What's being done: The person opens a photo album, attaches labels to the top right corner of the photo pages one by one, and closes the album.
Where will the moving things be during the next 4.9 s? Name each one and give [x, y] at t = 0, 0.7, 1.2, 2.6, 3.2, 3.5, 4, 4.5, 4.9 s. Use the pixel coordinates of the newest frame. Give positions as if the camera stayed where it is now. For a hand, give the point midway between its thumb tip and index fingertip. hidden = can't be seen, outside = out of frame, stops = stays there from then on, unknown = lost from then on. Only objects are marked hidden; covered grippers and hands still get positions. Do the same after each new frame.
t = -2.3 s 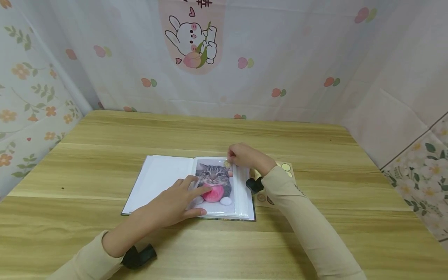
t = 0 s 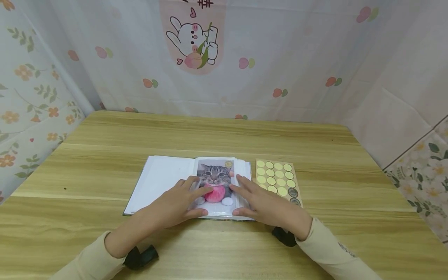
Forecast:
left hand: [212, 202] [213, 202] [217, 212] [219, 207] [218, 201] [216, 195] [203, 186] [174, 182] [148, 190]

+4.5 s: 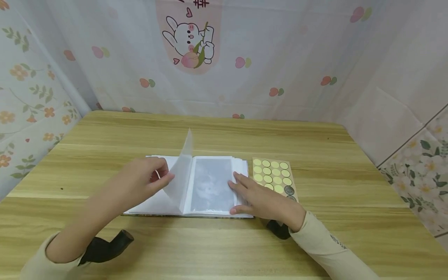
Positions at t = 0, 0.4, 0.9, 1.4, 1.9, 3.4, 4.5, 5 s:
left hand: [171, 181] [145, 189] [133, 201] [136, 206] [135, 203] [209, 204] stops

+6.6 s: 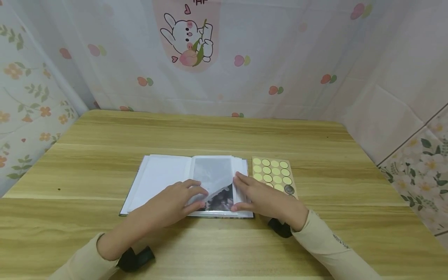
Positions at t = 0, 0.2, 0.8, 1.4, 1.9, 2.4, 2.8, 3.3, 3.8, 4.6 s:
left hand: [207, 200] [206, 199] [201, 200] [198, 200] [196, 199] [189, 197] [186, 197] [181, 197] [177, 198] [149, 186]
right hand: [235, 194] [234, 196] [233, 193] [229, 185] stops

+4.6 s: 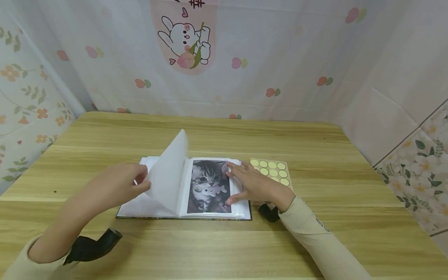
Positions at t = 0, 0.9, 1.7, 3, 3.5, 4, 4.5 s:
left hand: [146, 188] [130, 209] [130, 206] [201, 199] stops

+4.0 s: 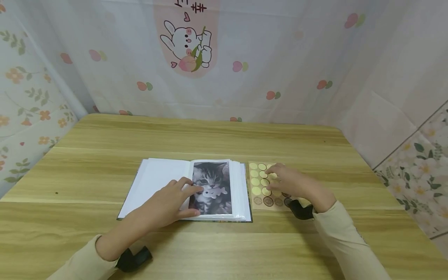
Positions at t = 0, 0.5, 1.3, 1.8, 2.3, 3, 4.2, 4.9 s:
round gold sticker: hidden [287, 193] [287, 193] [287, 194] [288, 194] [287, 194] [274, 182] [228, 166]
right hand: [268, 181] [288, 189] [288, 191] [289, 191] [290, 190] [291, 190] [278, 178] [233, 165]

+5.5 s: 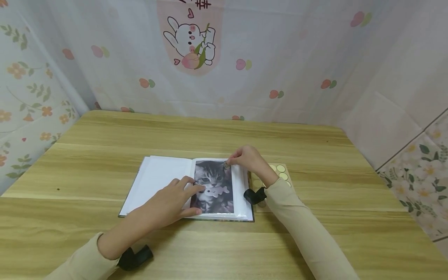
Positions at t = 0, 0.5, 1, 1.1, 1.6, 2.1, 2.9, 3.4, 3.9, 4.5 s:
left hand: [205, 201] [205, 200] [205, 201] [205, 201] [205, 201] [205, 200] [205, 200] [203, 200] [186, 188] [163, 178]
right hand: [230, 163] [230, 166] [231, 166] [230, 166] [230, 164] [236, 163] [235, 193] [233, 198] stops

